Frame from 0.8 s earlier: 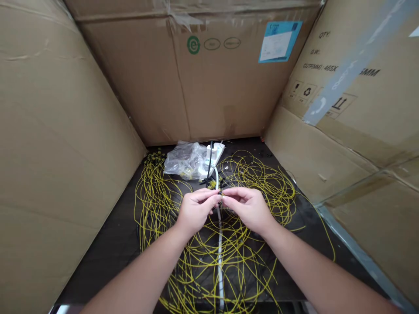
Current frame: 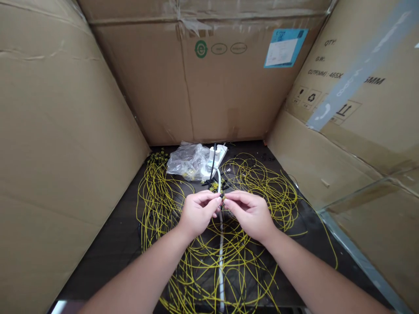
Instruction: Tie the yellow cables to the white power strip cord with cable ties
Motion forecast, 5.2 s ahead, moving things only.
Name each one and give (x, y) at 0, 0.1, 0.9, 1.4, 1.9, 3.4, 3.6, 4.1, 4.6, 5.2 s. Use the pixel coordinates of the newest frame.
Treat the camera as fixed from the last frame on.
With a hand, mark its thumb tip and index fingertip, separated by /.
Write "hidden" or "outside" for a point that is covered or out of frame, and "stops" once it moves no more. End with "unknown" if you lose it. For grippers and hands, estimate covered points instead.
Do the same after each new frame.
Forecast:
yellow cable with small connector: (222, 201) (222, 202) (223, 201) (223, 202) (224, 202) (223, 201) (224, 203) (222, 197) (203, 172) (173, 166)
left hand: (224, 200)/(227, 198) (224, 200)/(227, 199) (223, 201)/(227, 206) (224, 201)/(227, 200) (225, 204)/(230, 205) (225, 200)/(228, 195) (225, 202)/(229, 197) (222, 199)/(223, 192) (181, 152)/(177, 139) (123, 118)/(125, 111)
right hand: (226, 201)/(222, 199) (225, 202)/(222, 199) (227, 202)/(223, 199) (228, 202)/(223, 199) (228, 204)/(223, 202) (225, 204)/(223, 199) (226, 204)/(222, 201) (221, 221)/(222, 190) (235, 202)/(224, 192) (284, 189)/(284, 203)

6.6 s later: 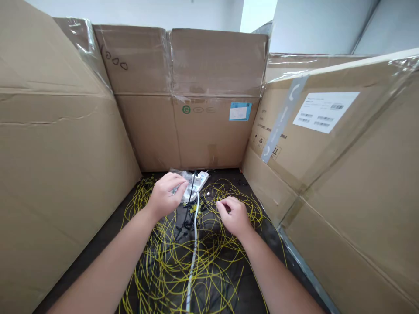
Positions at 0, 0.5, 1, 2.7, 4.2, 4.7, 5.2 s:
thin yellow cable: hidden (208, 195) (202, 200) (240, 150) (289, 219) (211, 187) (181, 206)
left hand: (187, 185)/(189, 188) (175, 200)/(165, 213) (168, 200)/(159, 214) (239, 182)/(241, 188) (223, 197)/(236, 188) (216, 182)/(223, 190) (186, 169)/(191, 175)
right hand: (219, 202)/(219, 209) (243, 194)/(240, 194) (238, 198)/(238, 204) (260, 92)/(264, 97) unknown

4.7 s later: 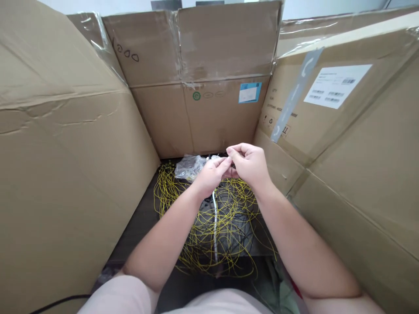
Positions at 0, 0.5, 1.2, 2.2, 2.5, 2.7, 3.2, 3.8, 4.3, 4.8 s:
thin yellow cable: (230, 163) (206, 179) (216, 197) (218, 198) (221, 199) (218, 197) (221, 183) (218, 188) (217, 198) (216, 194)
left hand: (234, 158)/(239, 165) (207, 150)/(212, 155) unknown
right hand: (229, 149)/(227, 155) (210, 190)/(206, 180) (249, 202)/(263, 219) (193, 259)/(203, 232) (194, 273)/(204, 241) (199, 262)/(205, 239) (229, 169)/(223, 174) (218, 189)/(225, 200) (214, 199)/(221, 210) (217, 194)/(217, 200)

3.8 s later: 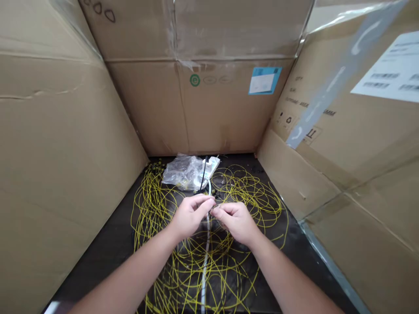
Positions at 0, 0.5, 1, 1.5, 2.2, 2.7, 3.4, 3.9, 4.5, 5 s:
thin yellow cable: (213, 208) (211, 223) (209, 215) (214, 208) (212, 208) (216, 209) (216, 210) (218, 212) (215, 214) (215, 218)
left hand: (214, 202)/(219, 205) (219, 214)/(221, 220) (212, 209)/(213, 213) (213, 210)/(213, 214) (212, 209)/(213, 212) (213, 215)/(215, 219) (213, 215)/(215, 219) (214, 219)/(218, 221) (218, 215)/(218, 211) (216, 215)/(217, 220)
right hand: (213, 211)/(222, 225) (206, 223)/(214, 240) (210, 217)/(211, 224) (218, 205)/(220, 216) (215, 208)/(212, 208) (220, 201)/(224, 215) (221, 200)/(225, 213) (224, 200)/(221, 201) (216, 206)/(211, 211) (216, 208)/(212, 213)

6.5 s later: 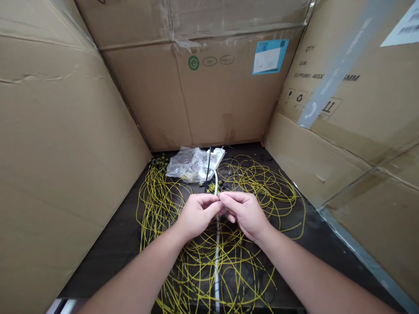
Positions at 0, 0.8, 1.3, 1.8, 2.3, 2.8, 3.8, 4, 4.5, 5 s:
left hand: (226, 204)/(230, 208) (221, 209)/(221, 214) stops
right hand: (221, 197)/(215, 198) (230, 206)/(216, 201) (231, 203)/(220, 204) (229, 204)/(223, 205) (228, 207)/(221, 204) (229, 205)/(224, 207) (228, 207)/(224, 208) (228, 207)/(224, 208) (228, 207)/(224, 208) (228, 207)/(218, 203)

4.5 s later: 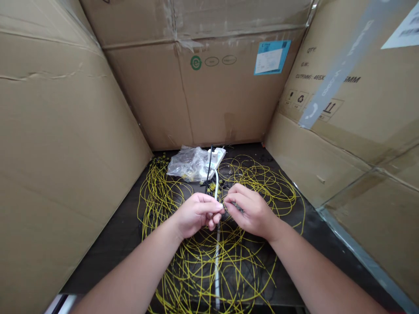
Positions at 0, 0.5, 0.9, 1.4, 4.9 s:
thin yellow cable: (224, 206) (222, 204) (223, 208) (226, 209) (211, 172)
left hand: (223, 207)/(224, 213) (222, 209)/(223, 214) (222, 211)/(223, 217) (224, 212)/(224, 224) (195, 180)/(198, 185)
right hand: (229, 205)/(225, 207) (229, 206)/(219, 202) (228, 208)/(227, 212) (229, 207)/(237, 211) (233, 159)/(228, 150)

